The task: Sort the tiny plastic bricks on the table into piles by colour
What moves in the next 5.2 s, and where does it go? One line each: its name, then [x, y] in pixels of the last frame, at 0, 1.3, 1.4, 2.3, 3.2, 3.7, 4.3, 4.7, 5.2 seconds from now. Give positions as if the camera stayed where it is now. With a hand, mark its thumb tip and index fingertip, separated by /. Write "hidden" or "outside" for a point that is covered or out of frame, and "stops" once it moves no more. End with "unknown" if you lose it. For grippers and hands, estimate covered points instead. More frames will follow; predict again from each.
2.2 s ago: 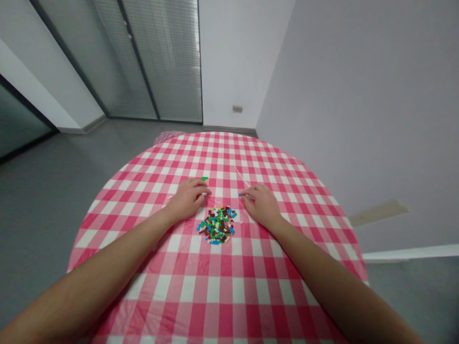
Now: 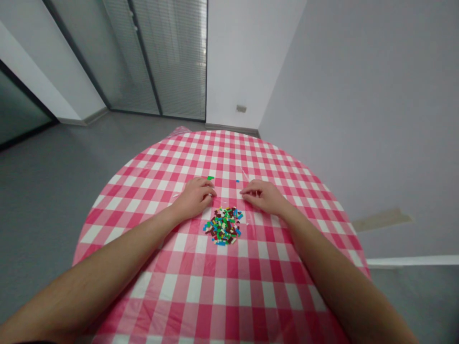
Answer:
small blue brick: hidden [243, 194] [244, 195] [238, 184] stops
small blue brick: hidden hidden hidden hidden [239, 233] [239, 233] [238, 234] [244, 187] [240, 190]
right hand: [244, 195]/[238, 196] [244, 192]/[241, 197] [245, 191]/[241, 193] [243, 190]/[237, 185] [238, 210]/[234, 212] [246, 228]/[236, 232] [242, 236]/[238, 239] [246, 188]/[242, 187] [244, 192]/[237, 194]

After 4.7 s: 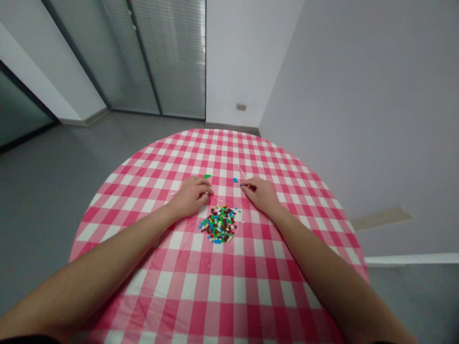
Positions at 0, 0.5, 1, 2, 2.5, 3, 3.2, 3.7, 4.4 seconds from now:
left hand: [206, 193]/[213, 197] [206, 192]/[212, 196] [206, 193]/[213, 196] [206, 193]/[213, 196] [207, 193]/[212, 196] [207, 213]/[213, 219] [208, 220]/[212, 225] [220, 221]/[223, 222] [221, 225]/[226, 225]
right hand: [243, 186]/[239, 185] [241, 190]/[234, 192] [240, 187]/[235, 183] stops

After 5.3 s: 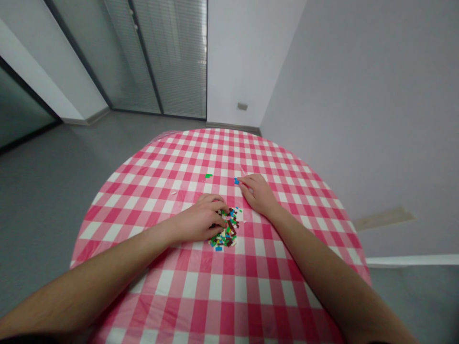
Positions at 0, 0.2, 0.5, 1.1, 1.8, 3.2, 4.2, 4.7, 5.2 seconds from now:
small green brick: hidden hidden [226, 221] [207, 188] [204, 186] [209, 178] stops
left hand: [223, 229]/[226, 232] [224, 227]/[225, 231] [225, 223]/[225, 227] [211, 191]/[207, 193] [199, 180]/[201, 182] [202, 188]/[210, 183] stops

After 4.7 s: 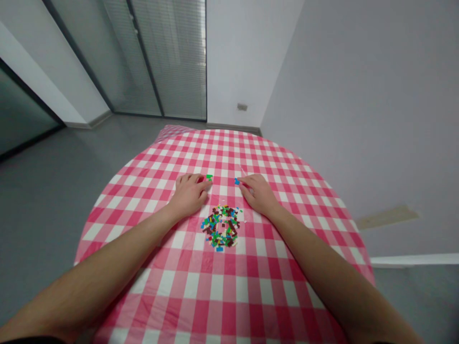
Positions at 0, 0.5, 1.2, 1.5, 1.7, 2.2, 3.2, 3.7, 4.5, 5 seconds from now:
left hand: [204, 190]/[211, 184] [204, 190]/[210, 182] [204, 190]/[210, 181] [204, 188]/[209, 184] [202, 187]/[209, 183] [201, 188]/[209, 185] [203, 188]/[210, 181] [203, 189]/[211, 183] [207, 206]/[213, 211] [206, 230]/[205, 230]
right hand: [241, 186]/[235, 181] [240, 186]/[235, 181] [239, 187]/[234, 186] [240, 187]/[233, 184] [240, 186]/[233, 184] [241, 186]/[234, 184] [241, 187]/[235, 184] [240, 187]/[234, 184] [233, 208]/[228, 211] [236, 234]/[228, 238]

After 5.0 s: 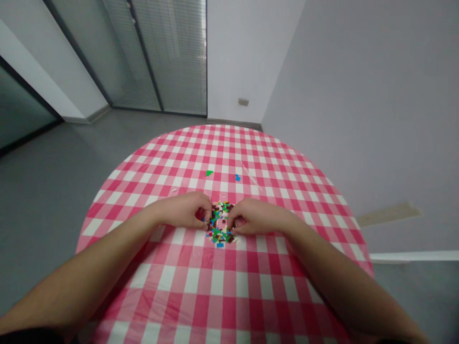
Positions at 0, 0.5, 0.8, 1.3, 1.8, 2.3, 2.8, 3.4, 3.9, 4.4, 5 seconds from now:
left hand: [206, 226]/[206, 226] [210, 227]/[205, 229] [207, 227]/[205, 230] [207, 228]/[204, 230] [205, 228]/[203, 229] [206, 227]/[204, 229] [204, 230]/[206, 232] [201, 228]/[194, 223] stops
right hand: [236, 230]/[228, 234] [229, 235]/[218, 242] [231, 230]/[220, 238] [215, 236]/[211, 239] [213, 244]/[209, 246] [216, 235]/[214, 242] [221, 226]/[216, 229] [222, 224]/[223, 228] [210, 231]/[218, 231] [217, 228]/[218, 234] [216, 232]/[216, 236]

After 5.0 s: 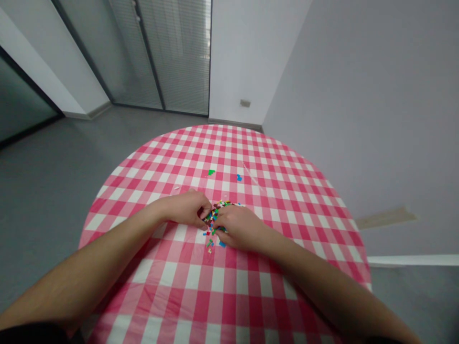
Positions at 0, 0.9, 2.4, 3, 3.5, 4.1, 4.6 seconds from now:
small green brick: [214, 230] [225, 180] [214, 172] stops
left hand: [204, 225]/[197, 220] [204, 227]/[196, 220] [204, 227]/[196, 221] [203, 227]/[195, 221] [209, 216]/[207, 215] [209, 215]/[204, 215] [208, 215]/[201, 213]
right hand: [218, 231]/[218, 234] [229, 183]/[224, 184] [217, 172]/[216, 175] [218, 175]/[218, 178] [241, 216]/[237, 221] [232, 225]/[232, 227] [237, 237]/[234, 241]

